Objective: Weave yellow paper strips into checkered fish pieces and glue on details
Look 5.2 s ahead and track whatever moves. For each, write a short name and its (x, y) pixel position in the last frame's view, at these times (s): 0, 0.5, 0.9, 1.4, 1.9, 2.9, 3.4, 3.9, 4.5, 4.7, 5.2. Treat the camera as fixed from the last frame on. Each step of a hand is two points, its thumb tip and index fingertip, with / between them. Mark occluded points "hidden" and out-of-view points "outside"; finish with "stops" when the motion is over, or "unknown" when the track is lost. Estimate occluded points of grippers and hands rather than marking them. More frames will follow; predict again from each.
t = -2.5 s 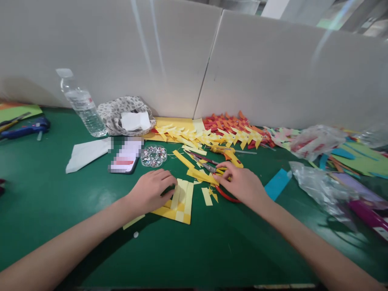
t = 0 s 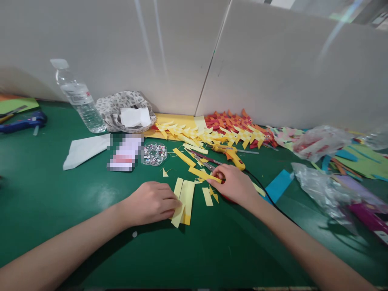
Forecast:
woven yellow checkered paper piece: (182, 202) (181, 203) (180, 203) (180, 203) (181, 204) (174, 205) (177, 203) (178, 196) (179, 195) (180, 196) (185, 199)
golden yellow paper strip: (205, 175) (208, 161) (193, 197) (184, 194) (186, 194) (187, 196) (188, 198) (189, 202) (216, 214) (215, 218) (180, 202)
right hand: (210, 178)/(215, 179) (211, 170)/(209, 171) (190, 198)/(186, 198) (183, 191)/(182, 194) (183, 191)/(182, 194) (188, 194)/(190, 196) (188, 197)/(188, 198) (194, 203)/(183, 194) (190, 182)/(188, 182) (189, 188)/(187, 183) (201, 181)/(196, 177)

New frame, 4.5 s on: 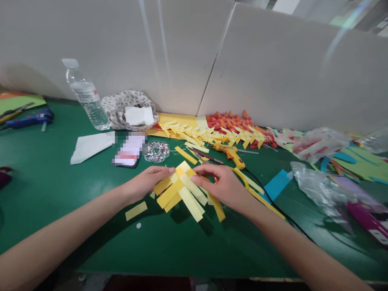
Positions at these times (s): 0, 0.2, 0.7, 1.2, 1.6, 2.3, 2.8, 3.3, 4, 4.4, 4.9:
woven yellow checkered paper piece: (181, 189) (183, 191) (186, 194) (188, 195) stops
golden yellow paper strip: (216, 205) (216, 211) (182, 196) (215, 214) (204, 192) (204, 193) (204, 183) (200, 186) hidden hidden hidden
left hand: (175, 169)/(179, 182) (176, 173)/(177, 181) (175, 191)/(183, 189) (178, 194)/(181, 191) (179, 194)/(180, 192) (180, 196)/(187, 190) (180, 196)/(187, 192) (174, 197)/(188, 192) (175, 197)/(187, 193) (175, 198)/(184, 193) (176, 197)/(189, 191)
right hand: (192, 176)/(190, 177) (190, 183)/(189, 179) (203, 177)/(198, 174) (194, 187)/(194, 193) (194, 194)/(203, 191) (209, 191)/(207, 186) (203, 176)/(203, 174) (193, 194)/(203, 197) (191, 190)/(202, 195) (194, 186)/(201, 195) (199, 183)/(190, 186)

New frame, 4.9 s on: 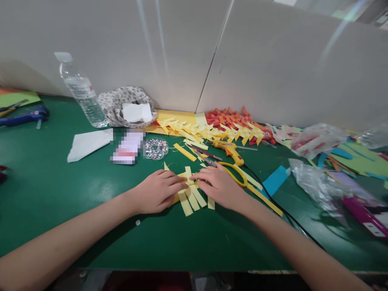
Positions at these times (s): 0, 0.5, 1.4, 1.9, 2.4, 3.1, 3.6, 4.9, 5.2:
golden yellow paper strip: hidden hidden hidden (201, 182) (202, 182) (182, 209) (189, 190) hidden hidden
left hand: (176, 195)/(189, 188) (176, 196)/(187, 189) (180, 198)/(185, 191) (180, 191)/(187, 188) (180, 191)/(181, 194) (180, 190)/(183, 192) (182, 193)/(189, 188) (175, 192)/(182, 179) (174, 192)/(181, 181)
right hand: (198, 180)/(189, 183) (186, 206)/(189, 195) (183, 195)/(187, 199) (197, 169)/(198, 172) (202, 171)/(218, 184) (184, 220)/(183, 199) (199, 210)/(190, 207) (193, 188)/(199, 185) (191, 189)/(198, 182)

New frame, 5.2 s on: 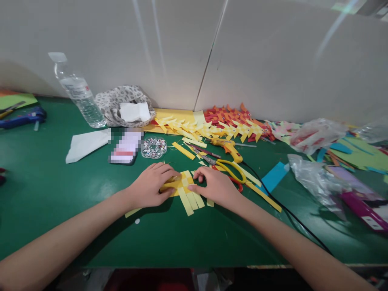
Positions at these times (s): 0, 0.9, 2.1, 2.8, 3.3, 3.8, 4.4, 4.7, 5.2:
woven yellow checkered paper piece: (185, 190) (183, 185) (179, 161) (172, 151) (169, 147) (175, 158) (172, 161) stops
left hand: (173, 190)/(180, 179) (168, 170)/(165, 166) (172, 169)/(167, 162) (172, 178)/(171, 149) (164, 159)/(159, 148) (164, 166)/(166, 155) (168, 169)/(168, 158) (167, 169)/(167, 160) (168, 169)/(170, 160)
right hand: (190, 186)/(197, 180) (188, 186)/(186, 178) (177, 161)/(177, 156) (182, 144)/(182, 139) (181, 144)/(184, 139) (181, 160)/(180, 160) (182, 159)/(179, 156) (184, 160)/(178, 152) (180, 163)/(172, 151)

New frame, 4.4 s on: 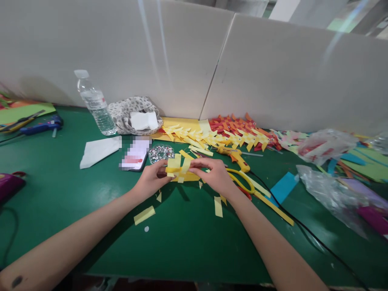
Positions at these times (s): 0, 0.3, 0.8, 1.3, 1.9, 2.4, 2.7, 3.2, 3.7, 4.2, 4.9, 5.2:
woven yellow checkered paper piece: (181, 169) (181, 170) (181, 170) (178, 168) (182, 166) (190, 176) (188, 181) (188, 186) (182, 178) (183, 176) (180, 177) (177, 181)
left hand: (176, 177)/(176, 166) (175, 177)/(175, 168) (177, 177)/(179, 169) (174, 164)/(174, 164) (175, 167)/(174, 162) (184, 180)/(180, 169) (180, 175)/(179, 178) (184, 187)/(180, 178) (180, 176)/(174, 173) (180, 178)/(174, 173) (181, 175)/(178, 174) (181, 176)/(182, 169)
right hand: (191, 168)/(188, 165) (193, 168)/(187, 161) (188, 172)/(181, 160) (185, 173)/(187, 155) (191, 158)/(193, 151) (188, 167)/(191, 170) (185, 168)/(189, 174) (180, 176)/(181, 179) (186, 170)/(193, 154) (186, 168)/(191, 153) (183, 172)/(187, 158) (182, 173)/(185, 161)

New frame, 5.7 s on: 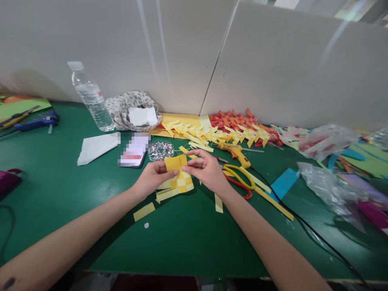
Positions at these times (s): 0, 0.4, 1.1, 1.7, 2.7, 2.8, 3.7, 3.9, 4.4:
woven yellow checkered paper piece: (178, 176) (180, 173) (182, 175) (183, 178) (190, 173) (189, 174) (188, 164) (185, 167) (191, 182)
left hand: (180, 171)/(181, 166) (181, 171)/(180, 164) (181, 172)/(176, 172) (181, 175)/(176, 174) (180, 172)/(177, 171) (180, 171)/(178, 171) (179, 172)/(176, 163) (178, 170)/(175, 169) (182, 179)/(179, 178)
right hand: (182, 168)/(186, 156) (183, 168)/(188, 156) (183, 170)/(187, 154) (180, 173)/(185, 154) (187, 164)/(192, 147) (188, 164)/(193, 147) (190, 158)/(196, 144) (185, 166)/(191, 146) (185, 167)/(187, 149)

